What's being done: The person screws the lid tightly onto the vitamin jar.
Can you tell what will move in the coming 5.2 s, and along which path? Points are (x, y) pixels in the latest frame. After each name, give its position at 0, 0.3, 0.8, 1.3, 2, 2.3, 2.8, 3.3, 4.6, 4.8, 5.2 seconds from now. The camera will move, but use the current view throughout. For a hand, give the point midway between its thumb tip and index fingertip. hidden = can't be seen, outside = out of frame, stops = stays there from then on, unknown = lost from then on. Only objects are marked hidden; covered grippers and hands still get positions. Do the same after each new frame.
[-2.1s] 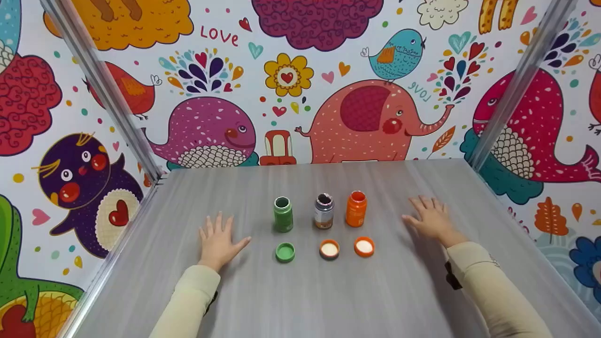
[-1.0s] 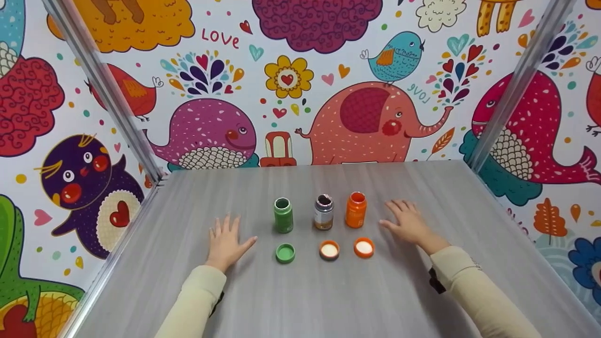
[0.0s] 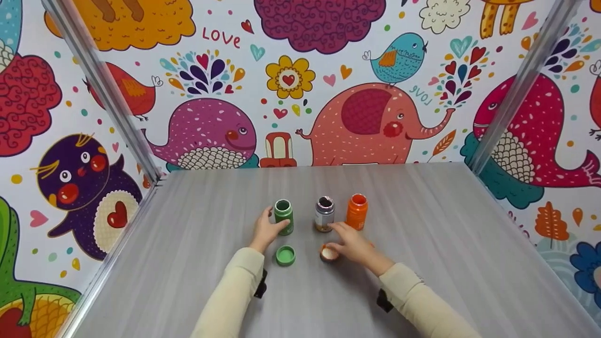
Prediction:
green vitamin jar: (284, 219) (283, 218) (284, 218) (273, 216) (262, 229) (262, 239) (262, 242) (262, 242) (276, 244) stops
green lid: (285, 256) (285, 256) (285, 256) (285, 256) (285, 256) (285, 256) (285, 256) (285, 254) (293, 229) stops
left hand: (278, 218) (281, 218) (282, 218) (272, 217) (262, 229) (262, 240) (261, 244) (262, 245) (276, 247) stops
right hand: (327, 239) (307, 247) (291, 256) (292, 257) (292, 261) (291, 262) (289, 260) (286, 260) (293, 235) (294, 235) (289, 232)

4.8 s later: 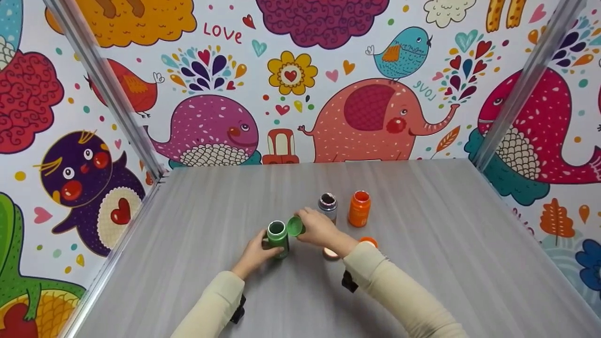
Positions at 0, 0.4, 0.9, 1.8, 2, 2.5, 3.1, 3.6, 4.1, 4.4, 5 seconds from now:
green lid: (295, 226) (292, 224) (284, 221) (277, 224) stops
right hand: (297, 232) (291, 229) (280, 227) (274, 229) (274, 232) (273, 233) (272, 232) (273, 231) (272, 233) (271, 231) (276, 229)

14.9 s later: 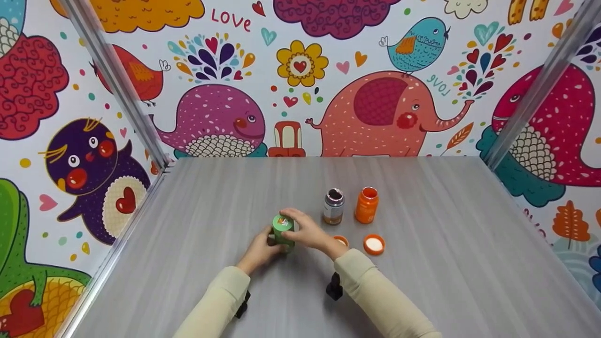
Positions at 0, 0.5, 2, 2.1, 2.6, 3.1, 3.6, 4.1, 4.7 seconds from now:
right hand: (280, 226) (277, 227) (279, 229) (279, 228) (282, 226) (278, 228) (278, 228) (278, 228) (299, 231)

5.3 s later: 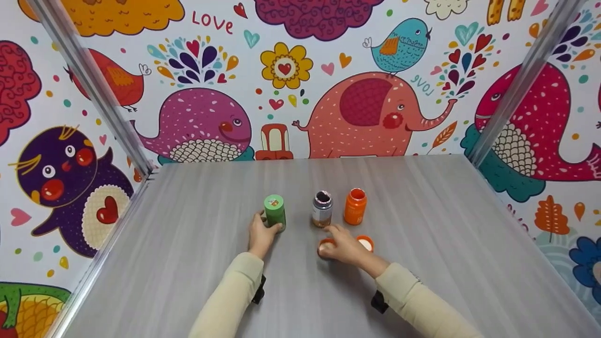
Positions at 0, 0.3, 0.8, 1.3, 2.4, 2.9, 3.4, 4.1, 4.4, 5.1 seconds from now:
dark purple jar with silver label: (322, 209) (322, 209) (322, 209) (323, 208) (301, 230) (302, 240) stops
orange lid with white liner: (326, 248) (326, 248) (326, 248) (326, 248) (326, 248) hidden hidden (328, 249) (329, 247) (329, 232)
left hand: (271, 221) (271, 217) (272, 219) (265, 228) (262, 240) (268, 243) (284, 246) (303, 245) stops
right hand: (321, 245) (325, 245) (330, 220) (324, 210) (300, 230) (301, 240) (313, 245) (327, 251) (327, 251) (326, 237)

